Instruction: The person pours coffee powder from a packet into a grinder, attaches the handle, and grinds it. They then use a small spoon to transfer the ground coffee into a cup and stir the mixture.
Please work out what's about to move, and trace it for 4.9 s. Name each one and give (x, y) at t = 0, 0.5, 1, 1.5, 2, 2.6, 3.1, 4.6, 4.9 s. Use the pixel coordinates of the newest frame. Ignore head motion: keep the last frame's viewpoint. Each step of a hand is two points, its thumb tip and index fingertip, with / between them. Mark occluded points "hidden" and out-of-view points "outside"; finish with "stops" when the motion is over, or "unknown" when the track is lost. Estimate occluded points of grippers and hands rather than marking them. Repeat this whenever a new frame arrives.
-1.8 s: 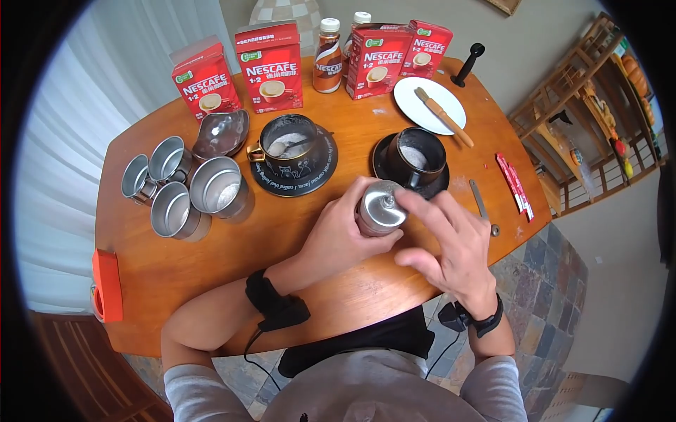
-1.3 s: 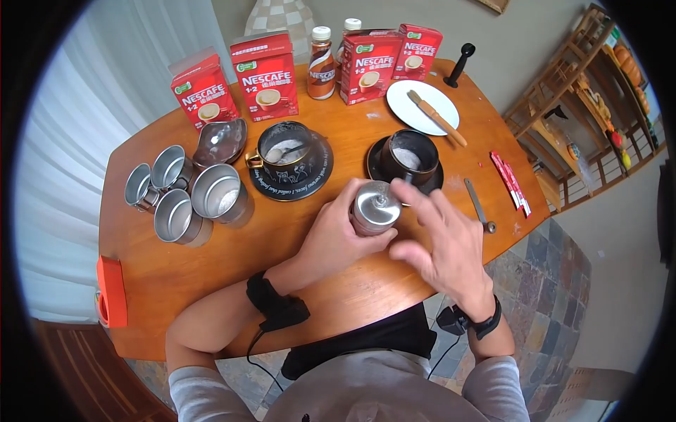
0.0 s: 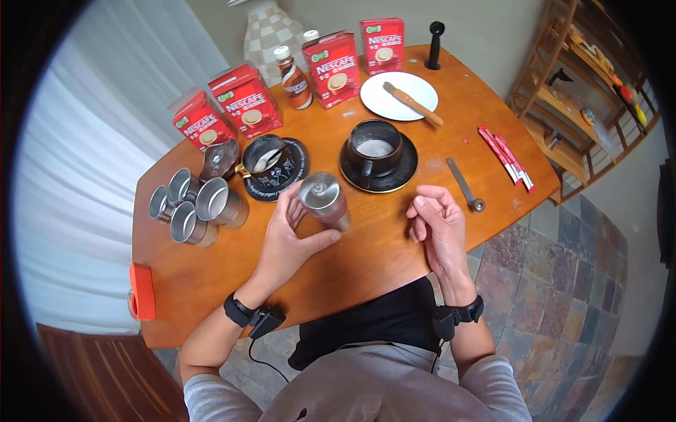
left hand: (337, 236)/(305, 181) (382, 305)/(375, 257) (446, 174)/(455, 171) (469, 281)/(478, 250) (375, 291)/(357, 276) (346, 225)/(328, 180) (346, 225)/(337, 189) stops
right hand: (425, 193)/(418, 204) (435, 190)/(406, 186) (491, 248)/(450, 191) (452, 167)/(408, 161) (376, 283)/(338, 297) (293, 202)/(319, 182) (313, 210)/(312, 183) (316, 222)/(303, 188) (329, 218)/(310, 182)

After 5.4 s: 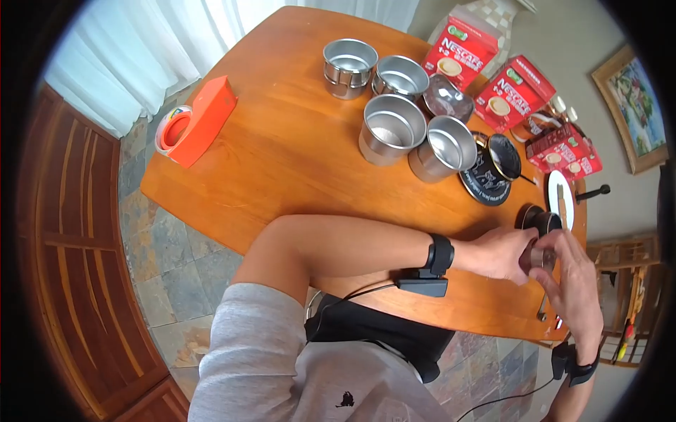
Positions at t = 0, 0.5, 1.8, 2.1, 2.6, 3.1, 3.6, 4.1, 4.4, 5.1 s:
round steel grinder lid: (545, 257) (546, 255) (544, 261) (545, 261) (545, 257) (544, 258) (542, 264) (564, 261) (568, 285) (532, 294)
right hand: (535, 272)/(548, 242) (531, 271)/(543, 242) (535, 275)/(545, 244) (537, 278)/(548, 245) (537, 279)/(546, 248) (537, 274)/(547, 246) (534, 278)/(546, 248) (553, 273)/(565, 247) (554, 288)/(571, 273) (528, 289)/(552, 282)

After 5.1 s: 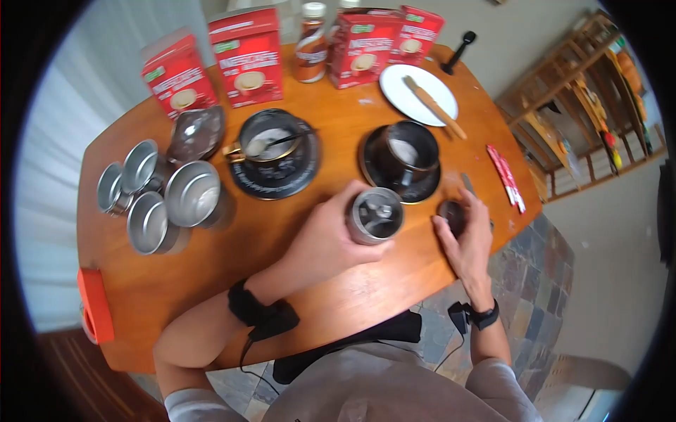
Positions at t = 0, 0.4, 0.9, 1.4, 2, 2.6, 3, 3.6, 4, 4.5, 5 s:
steel hand coffee grinder with brown sleeve: (373, 218) (377, 218) (370, 239) (365, 222) (373, 166) (412, 136) (417, 135) (433, 118) (425, 109) (440, 111) (446, 122)
left hand: (390, 246)/(379, 207) (390, 246)/(378, 206) (383, 262)/(383, 218) (384, 250)/(376, 204) (405, 201)/(381, 154) (401, 129)/(410, 121) (410, 124)/(420, 115) (416, 102)/(445, 82) (460, 108)/(439, 96) (467, 107)/(450, 99) (476, 131)/(457, 102)
right hand: (437, 219)/(463, 190) (449, 218)/(465, 203) (416, 237)/(429, 246) (413, 234)/(428, 245) (417, 235)/(432, 246) (422, 239)/(432, 242) (457, 177)/(473, 158) (419, 144)/(427, 106) (416, 146)/(423, 109) (487, 107)/(471, 102) (490, 127)/(515, 83)

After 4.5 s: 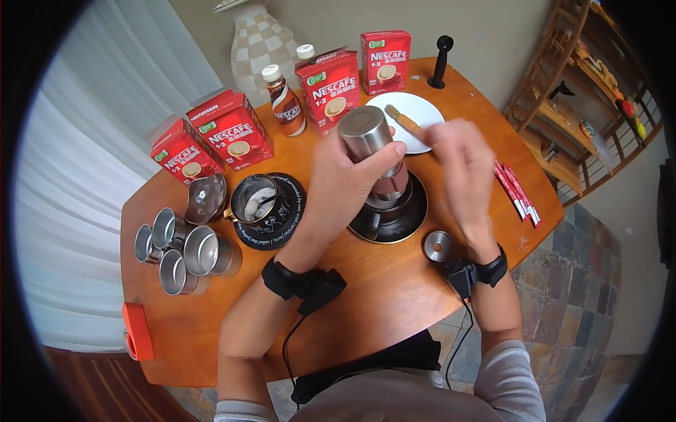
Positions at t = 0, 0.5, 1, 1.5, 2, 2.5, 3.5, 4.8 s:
steel hand coffee grinder with brown sleeve: (376, 154) (387, 163) (382, 160) (383, 161) (385, 162) stops
left hand: (402, 142)/(390, 136) (419, 165)/(400, 136) (413, 164)/(392, 130) (414, 168)/(393, 129) (413, 170)/(392, 129) (413, 173)/(392, 130) (412, 175)/(390, 131) (418, 181)/(394, 141)
right hand: (437, 130)/(423, 127) (406, 167)/(429, 101) (383, 204)/(398, 93) (377, 200)/(403, 84) (363, 209)/(390, 88) (373, 210)/(395, 89) (367, 227)/(398, 84) (369, 223)/(390, 110)

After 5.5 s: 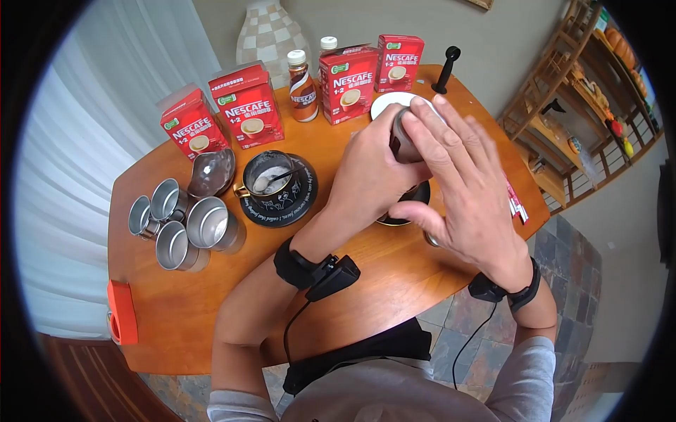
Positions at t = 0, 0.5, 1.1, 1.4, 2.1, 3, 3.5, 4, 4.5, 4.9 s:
steel hand coffee grinder with brown sleeve: (408, 146) (409, 146) (414, 147) (411, 147) (414, 144) (384, 122) (369, 122) (365, 131) (362, 124) (339, 110)
left hand: (442, 159)/(422, 122) (444, 160)/(422, 122) (442, 162)/(422, 129) (441, 163)/(420, 132) (442, 160)/(423, 122) (403, 102)/(399, 98) (361, 83)/(365, 89) (333, 92)/(371, 99) (322, 98)/(364, 97) (353, 165)/(381, 191)
right hand: (398, 208)/(424, 107) (399, 207)/(423, 108) (397, 210)/(434, 103) (389, 211)/(419, 113) (428, 176)/(458, 107) (400, 184)/(421, 126) (385, 183)/(407, 119) (375, 175)/(397, 111) (352, 151)/(362, 97) (334, 121)/(344, 84)

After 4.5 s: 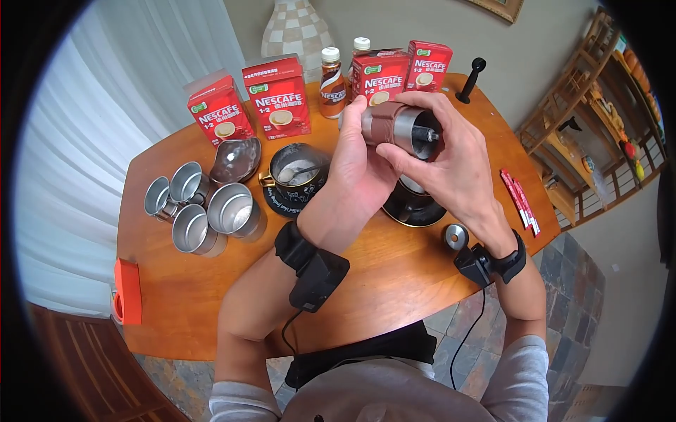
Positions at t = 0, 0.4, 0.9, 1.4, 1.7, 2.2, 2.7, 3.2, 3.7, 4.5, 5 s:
steel hand coffee grinder with brown sleeve: (395, 126) (373, 109) (359, 131) (360, 146) stops
left hand: (359, 97)/(398, 100) (387, 163)/(410, 191) (419, 261)/(397, 278) (419, 261)/(400, 277) (418, 261)/(400, 276) (416, 262)/(392, 277) (416, 261)/(394, 275) (417, 262)/(394, 276) (419, 262)/(393, 276) (416, 215)/(409, 182) (427, 200)/(425, 171)
right hand: (388, 150)/(402, 99) (372, 119)/(383, 85) (355, 135)/(362, 109) (354, 149)/(357, 115) (360, 138)/(367, 101) (545, 186)/(531, 191) (447, 253)/(468, 228) (502, 229)/(507, 229) (492, 230)/(496, 235) stops

